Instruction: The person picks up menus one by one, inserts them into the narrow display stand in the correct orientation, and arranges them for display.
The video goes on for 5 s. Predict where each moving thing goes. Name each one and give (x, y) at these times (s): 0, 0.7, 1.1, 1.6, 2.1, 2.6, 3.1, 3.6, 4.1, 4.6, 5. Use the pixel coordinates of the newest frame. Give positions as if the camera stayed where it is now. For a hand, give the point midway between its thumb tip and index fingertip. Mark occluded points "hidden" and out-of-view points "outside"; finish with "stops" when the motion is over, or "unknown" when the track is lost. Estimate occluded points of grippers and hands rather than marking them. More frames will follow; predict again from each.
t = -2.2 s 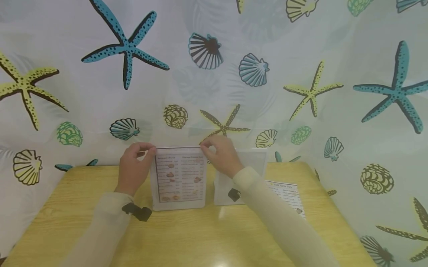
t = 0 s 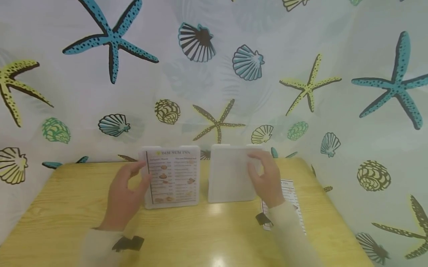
left hand: (144, 164) (150, 170) (157, 174) (167, 179) (175, 187) (179, 194) (181, 199) (182, 202) (184, 205) (197, 202) (206, 193)
right hand: (234, 156) (237, 164) (238, 166) (245, 165) (246, 168) (248, 176) (250, 182) (253, 191) stops

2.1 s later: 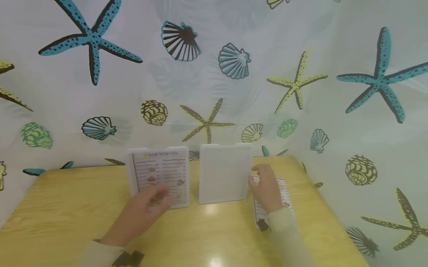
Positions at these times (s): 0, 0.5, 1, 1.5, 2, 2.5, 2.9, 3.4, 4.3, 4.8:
dim sum menu sheet: (282, 197) (282, 197) (282, 197) (282, 197) (282, 197) (282, 197) (282, 197) (282, 197) (282, 197) (264, 200)
left hand: (164, 190) (168, 197) (171, 201) (172, 204) (174, 207) (188, 204) (197, 195) (196, 199) stops
right hand: (237, 168) (240, 176) (242, 182) (245, 191) (244, 193) (244, 193) (244, 192) (243, 193) (262, 188) (264, 195)

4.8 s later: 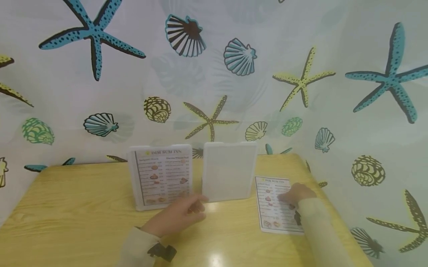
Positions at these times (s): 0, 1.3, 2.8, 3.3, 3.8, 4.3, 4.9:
dim sum menu sheet: (277, 205) (279, 183) (276, 172) (271, 174) (259, 178) (250, 183) (241, 188)
right hand: (267, 194) (276, 170) (275, 159) (268, 159) (258, 160) (249, 162) (241, 165)

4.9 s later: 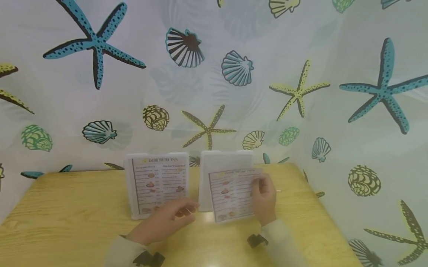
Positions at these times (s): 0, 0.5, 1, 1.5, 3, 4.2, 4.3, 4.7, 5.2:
dim sum menu sheet: (235, 195) (224, 198) (214, 198) (207, 202) (198, 194) (188, 185) (189, 185) (192, 186) (194, 183)
left hand: (189, 203) (187, 200) (187, 195) (182, 194) (172, 190) (166, 183) stops
right hand: (238, 172) (229, 175) (221, 179) (216, 181) (208, 180) (201, 183) (201, 182) (205, 180) (205, 177)

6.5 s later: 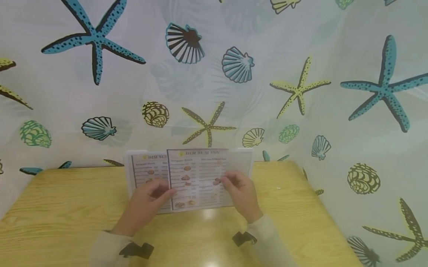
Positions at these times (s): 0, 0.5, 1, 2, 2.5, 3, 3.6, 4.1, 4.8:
dim sum menu sheet: (198, 179) (205, 176) (211, 170) (233, 157) (240, 154) (244, 154) (257, 140) (250, 122) (241, 118)
left hand: (168, 185) (168, 185) (170, 185) (177, 187) (192, 183) (194, 173) stops
right hand: (209, 174) (214, 171) (220, 168) (239, 160) (245, 157) (250, 157) (262, 144) (258, 122) (248, 116)

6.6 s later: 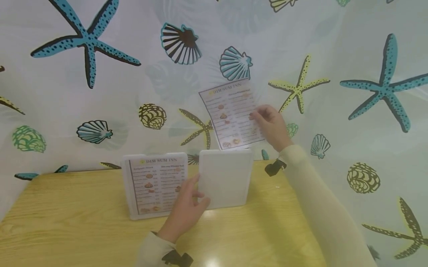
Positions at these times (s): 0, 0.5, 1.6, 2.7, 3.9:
dim sum menu sheet: (233, 116) (234, 113) (236, 112) (225, 121) (222, 127)
right hand: (237, 116) (239, 110) (240, 110) (232, 118) (228, 122)

